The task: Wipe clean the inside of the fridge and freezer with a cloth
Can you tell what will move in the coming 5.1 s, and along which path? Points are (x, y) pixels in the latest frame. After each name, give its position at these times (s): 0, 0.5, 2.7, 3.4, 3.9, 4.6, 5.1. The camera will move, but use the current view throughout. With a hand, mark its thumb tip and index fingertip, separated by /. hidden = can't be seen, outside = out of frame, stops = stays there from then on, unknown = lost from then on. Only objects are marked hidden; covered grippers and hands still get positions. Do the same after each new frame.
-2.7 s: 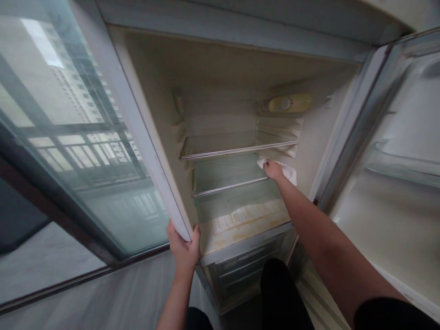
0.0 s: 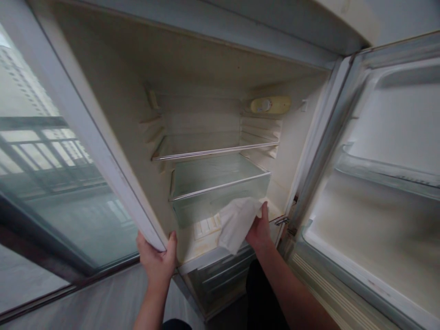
white cleaning cloth: (237, 221) (287, 157) (208, 172) (238, 169) (239, 170) (201, 188) (201, 187)
right hand: (261, 202)/(246, 203) (267, 170)/(278, 158) (194, 166)/(193, 165) (231, 162)/(234, 158) (231, 164)/(235, 160) (174, 195)/(175, 188) (173, 197)/(179, 192)

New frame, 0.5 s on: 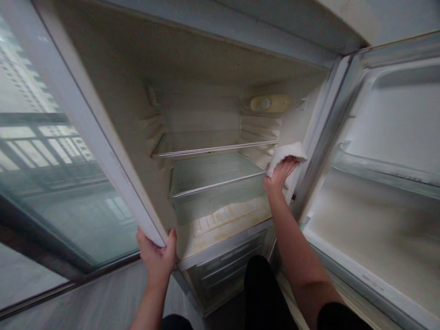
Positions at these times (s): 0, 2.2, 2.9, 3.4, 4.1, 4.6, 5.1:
white cleaning cloth: (286, 155) (208, 170) (237, 167) (238, 168) (200, 185) stops
right hand: (266, 167)/(277, 156) (193, 163)/(193, 163) (230, 160)/(233, 156) (230, 161)/(234, 158) (173, 192)/(174, 185) (172, 193)/(178, 189) (173, 194)/(178, 188)

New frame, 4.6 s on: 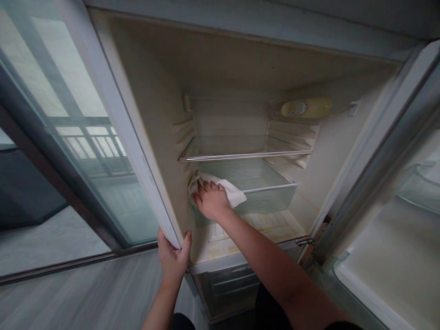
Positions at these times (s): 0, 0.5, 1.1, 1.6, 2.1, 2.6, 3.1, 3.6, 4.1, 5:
white cleaning cloth: (220, 189) (220, 188) (221, 188) (220, 188) (220, 189) (229, 187) (270, 176) (254, 171) (214, 182) (210, 248)
right hand: (193, 195)/(199, 190) (194, 195)/(199, 190) (194, 195)/(199, 191) (194, 195)/(200, 190) (194, 194)/(199, 190) (215, 189)/(218, 183) (258, 172)/(262, 167) (245, 162)/(249, 161) (196, 179)/(198, 172) (197, 254)/(197, 244)

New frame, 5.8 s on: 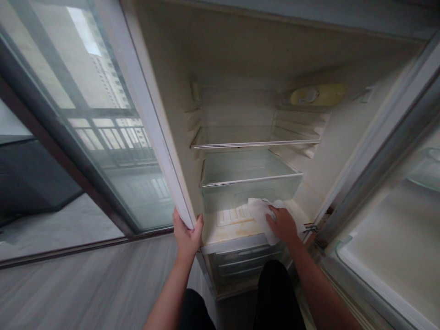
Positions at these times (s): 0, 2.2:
white cleaning cloth: (267, 216) (207, 214)
right hand: (269, 215)/(270, 208) (203, 221)/(197, 227)

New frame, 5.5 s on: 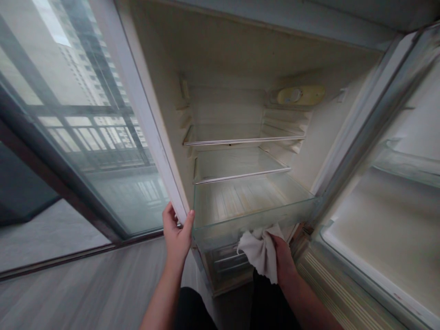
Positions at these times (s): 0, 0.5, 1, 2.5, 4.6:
white cleaning cloth: (261, 250) (289, 162) (218, 236) hidden (251, 191)
right hand: (262, 236)/(259, 240) (281, 168)/(285, 159) (195, 213)/(198, 210) unknown

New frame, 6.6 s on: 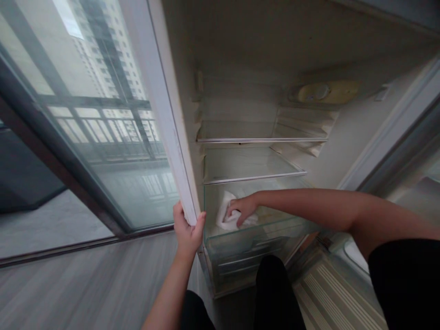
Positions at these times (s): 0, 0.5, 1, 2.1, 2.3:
white cleaning cloth: (230, 213) (232, 209) (233, 206) (221, 164) hidden

